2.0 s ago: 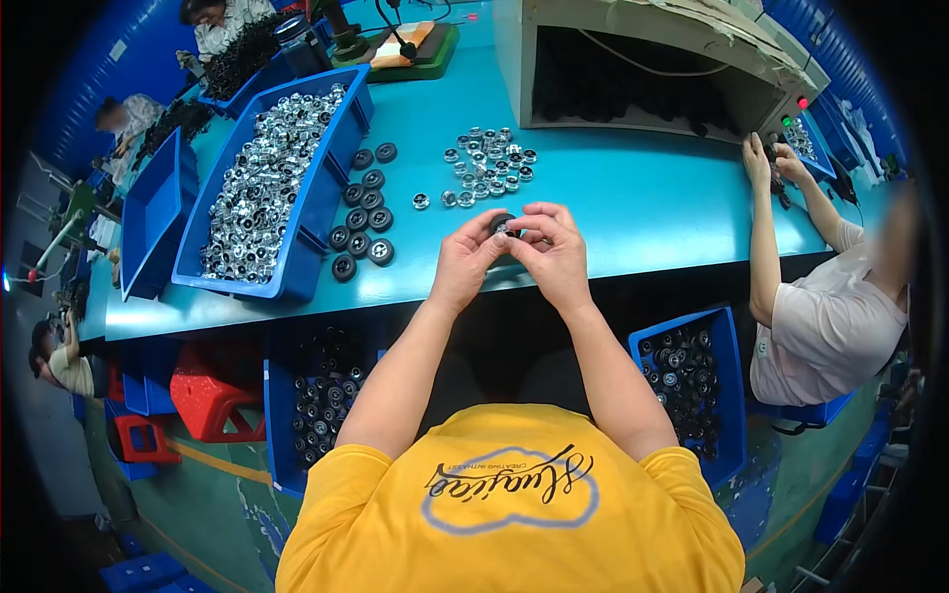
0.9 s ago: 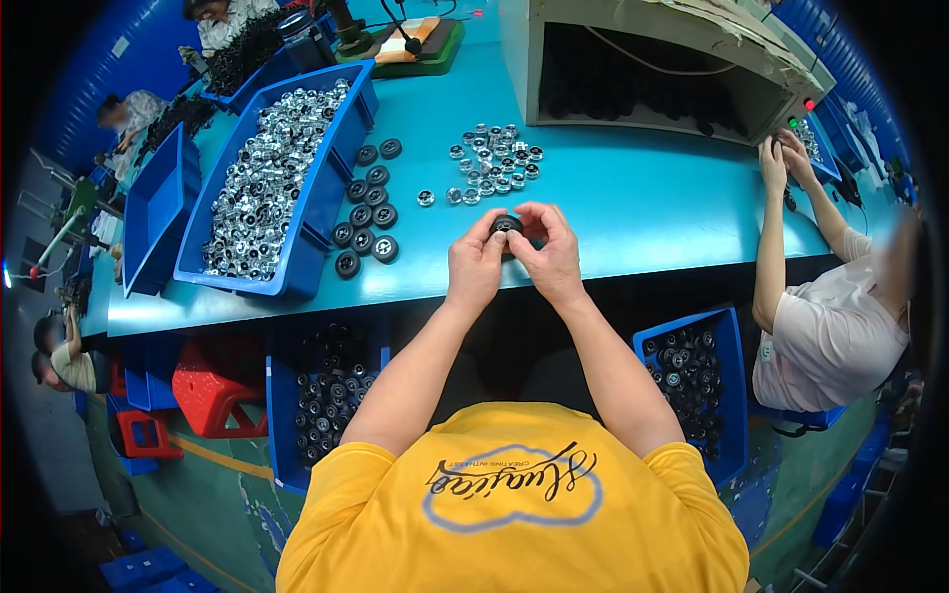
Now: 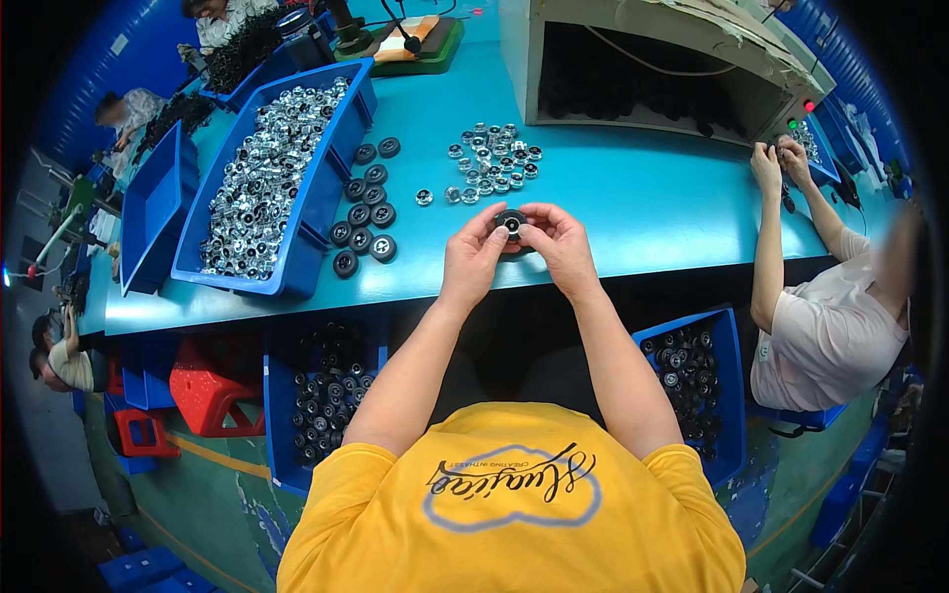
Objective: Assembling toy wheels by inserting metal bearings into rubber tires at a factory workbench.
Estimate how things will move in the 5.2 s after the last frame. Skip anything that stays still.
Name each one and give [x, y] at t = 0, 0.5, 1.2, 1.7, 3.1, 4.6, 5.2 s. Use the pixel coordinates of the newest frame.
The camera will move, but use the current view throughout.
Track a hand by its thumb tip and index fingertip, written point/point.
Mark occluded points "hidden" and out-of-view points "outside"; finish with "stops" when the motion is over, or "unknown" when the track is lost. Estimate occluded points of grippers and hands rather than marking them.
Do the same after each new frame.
black toy wheel with metal hub: [510, 224] [514, 221] [512, 229] [515, 225] [514, 224] [400, 164] [400, 164]
silver metal bearing: [424, 196] [424, 196] [424, 196] [424, 196] [424, 196] [468, 212] [477, 215]
left hand: [506, 229]/[507, 205] [522, 241]/[513, 204] [510, 230]/[512, 211] [520, 240]/[514, 207] [506, 230]/[507, 213] [445, 188]/[476, 194] [484, 225]/[479, 203]
right hand: [520, 228]/[519, 211] [527, 220]/[520, 212] [523, 229]/[520, 218] [532, 220]/[520, 215] [525, 225]/[519, 217] [546, 229]/[544, 223] [554, 209]/[551, 204]

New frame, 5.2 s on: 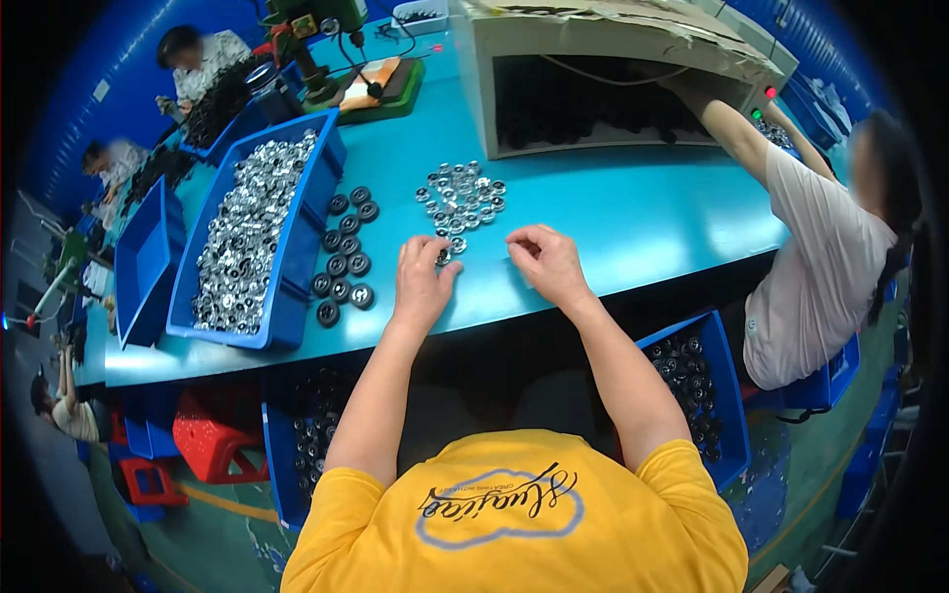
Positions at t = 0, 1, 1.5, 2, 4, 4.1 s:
silver metal bearing: [443, 256] [457, 238] stops
left hand: [452, 265]/[444, 245] [444, 266]/[448, 234] [440, 266]/[445, 236] [446, 257]/[448, 234] [472, 260]/[473, 241] [477, 257]/[477, 239]
right hand: [517, 243]/[513, 239] [494, 54]/[497, 43] [507, 56]/[508, 44] [515, 198]/[513, 181] [531, 205]/[532, 192] [528, 215]/[528, 203]

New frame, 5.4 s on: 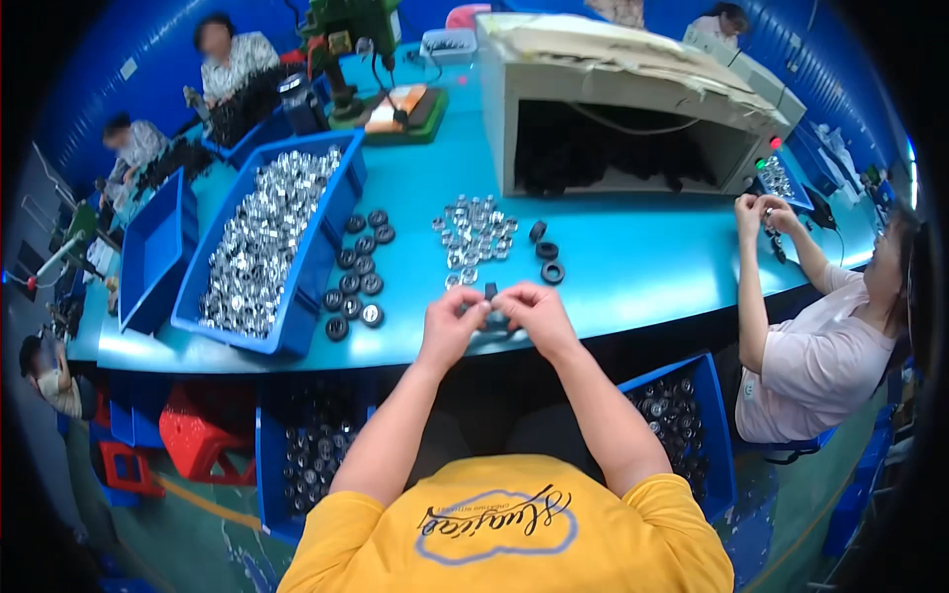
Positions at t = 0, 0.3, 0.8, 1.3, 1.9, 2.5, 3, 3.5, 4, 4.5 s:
black rubber tire: [491, 294] [484, 291] [445, 303] [475, 312] [493, 329] [498, 334] [501, 317] [486, 299] [489, 303] [488, 309]
silver metal bearing: [469, 276] [470, 276] [471, 277] [500, 315] [502, 339] [499, 341] [501, 321] [486, 302] [490, 304] [489, 309]
left hand: [485, 305]/[485, 303] [474, 303]/[474, 297] [425, 296]/[444, 290] [464, 318]/[472, 313] [490, 336]/[493, 316] [496, 342]/[494, 310] [497, 318]/[500, 296] [483, 304]/[471, 274] [492, 322]/[488, 283] [489, 311]/[479, 282]
right hand: [496, 303]/[498, 301] [487, 299]/[486, 301] [473, 288]/[475, 268] [493, 329]/[497, 302] [501, 347]/[505, 332] [502, 348]/[505, 322] [504, 327]/[510, 298] [492, 304]/[494, 279] [498, 302]/[497, 286] [497, 308]/[495, 293]

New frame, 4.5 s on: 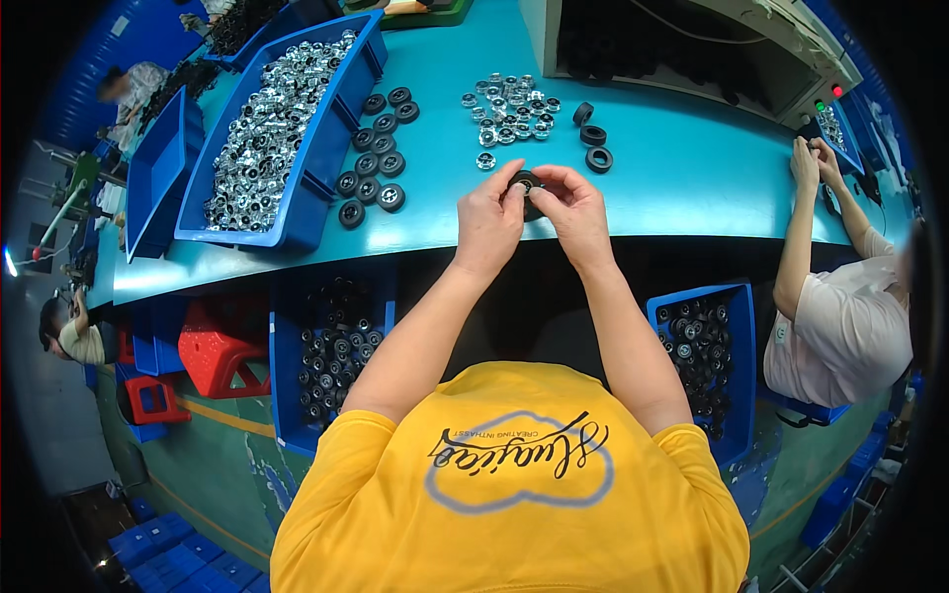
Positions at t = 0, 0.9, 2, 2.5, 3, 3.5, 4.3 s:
black rubber tire: [525, 190] [430, 152] [404, 133] stops
black rubber tire: [599, 159] [599, 159] [599, 159] [599, 159] [599, 159] [599, 159] [523, 195]
silver metal bearing: [526, 190] [430, 150] [404, 132] stops
left hand: [525, 193]/[515, 161] [441, 167]/[423, 138] [504, 178]/[504, 149] [431, 151]/[418, 133] [415, 147]/[398, 126] [449, 148]/[441, 130] [516, 203]/[516, 208]
right hand: [535, 190]/[533, 174] [585, 186]/[584, 178] [603, 183]/[605, 175] [608, 175]/[611, 165] [606, 175]/[619, 156] [598, 174]/[614, 152] [520, 221]/[524, 207]

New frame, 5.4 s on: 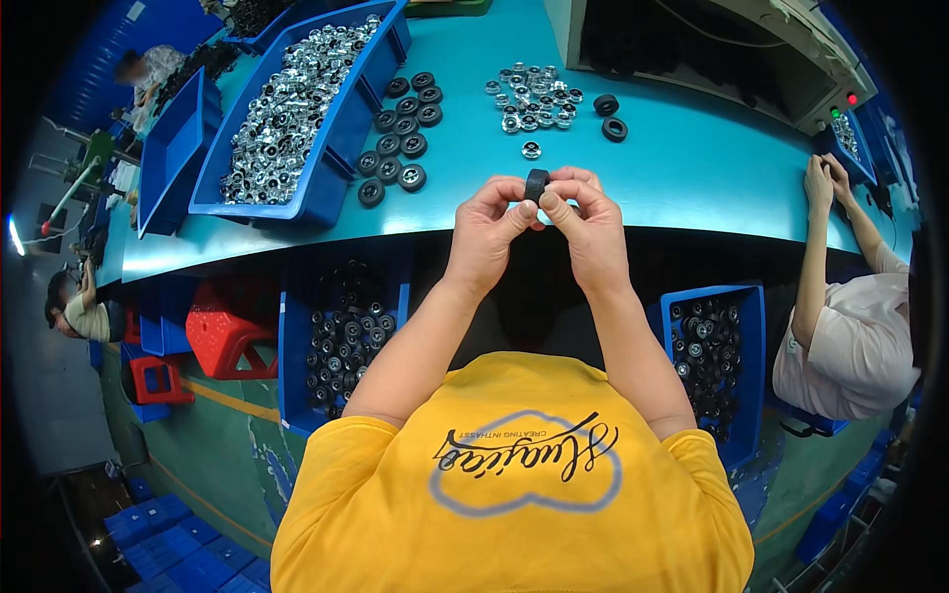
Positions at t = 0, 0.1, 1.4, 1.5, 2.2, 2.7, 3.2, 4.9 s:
black rubber tire: [535, 187] [531, 185] [532, 189] [526, 194] [518, 193] [474, 190] [504, 195] [536, 201]
silver metal bearing: [531, 150] [531, 150] [531, 150] [531, 150] [531, 150] [531, 150] [521, 196] [537, 209]
left hand: [536, 204]/[535, 194] [521, 201]/[527, 194] [518, 200]/[512, 188] [519, 200]/[512, 183] [521, 207]/[518, 203] [455, 182]/[478, 185] [489, 194]/[497, 191] [530, 212]/[531, 188]
right hand: [539, 200]/[539, 196] [531, 207]/[537, 199] [551, 189]/[530, 191] [549, 191]/[526, 195] [529, 210]/[530, 188] [529, 161]/[531, 142] [523, 210]/[518, 178] [536, 217]/[544, 195]

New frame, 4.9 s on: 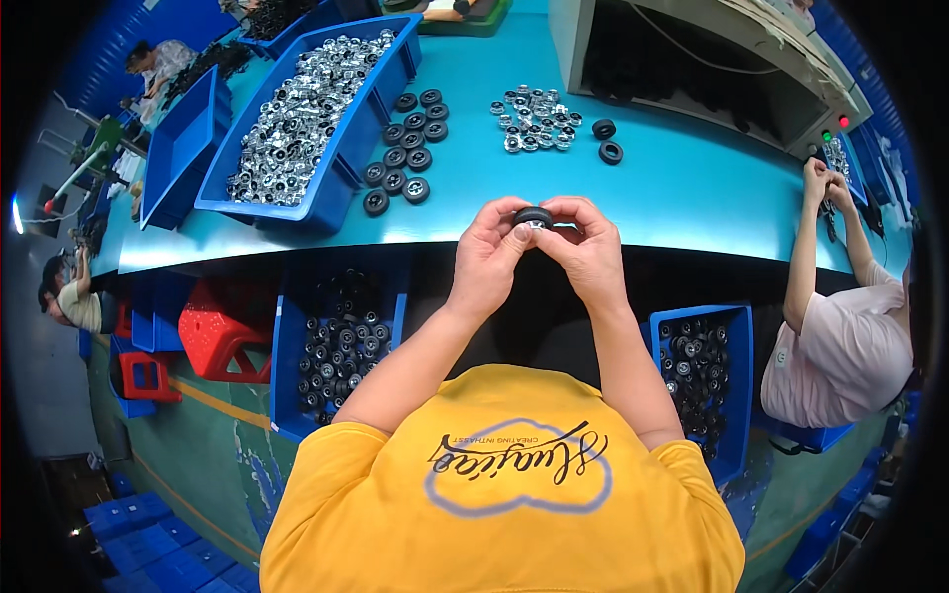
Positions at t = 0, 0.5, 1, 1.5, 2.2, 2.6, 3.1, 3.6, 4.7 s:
black rubber tire: [534, 218] [536, 214] [528, 214] [532, 208] [527, 217] [532, 217] [533, 225] [532, 225] [459, 163]
silver metal bearing: [534, 225] [536, 217] [528, 217] [533, 210] [529, 217] [535, 217] [528, 225] [534, 225] [459, 161]
left hand: [528, 228]/[530, 205] [528, 223]/[533, 202] [526, 215]/[528, 200] [531, 229]/[527, 188] [523, 221]/[526, 201] [533, 230]/[533, 200] [542, 243]/[538, 201] [541, 244]/[535, 195] [471, 178]/[450, 150]
right hand: [533, 232]/[541, 212] [541, 223]/[544, 207] [538, 220]/[541, 205] [543, 216]/[540, 201] [540, 221]/[535, 203] [546, 218]/[539, 203] [544, 217]/[527, 212] [543, 220]/[538, 213] [558, 216]/[556, 204]

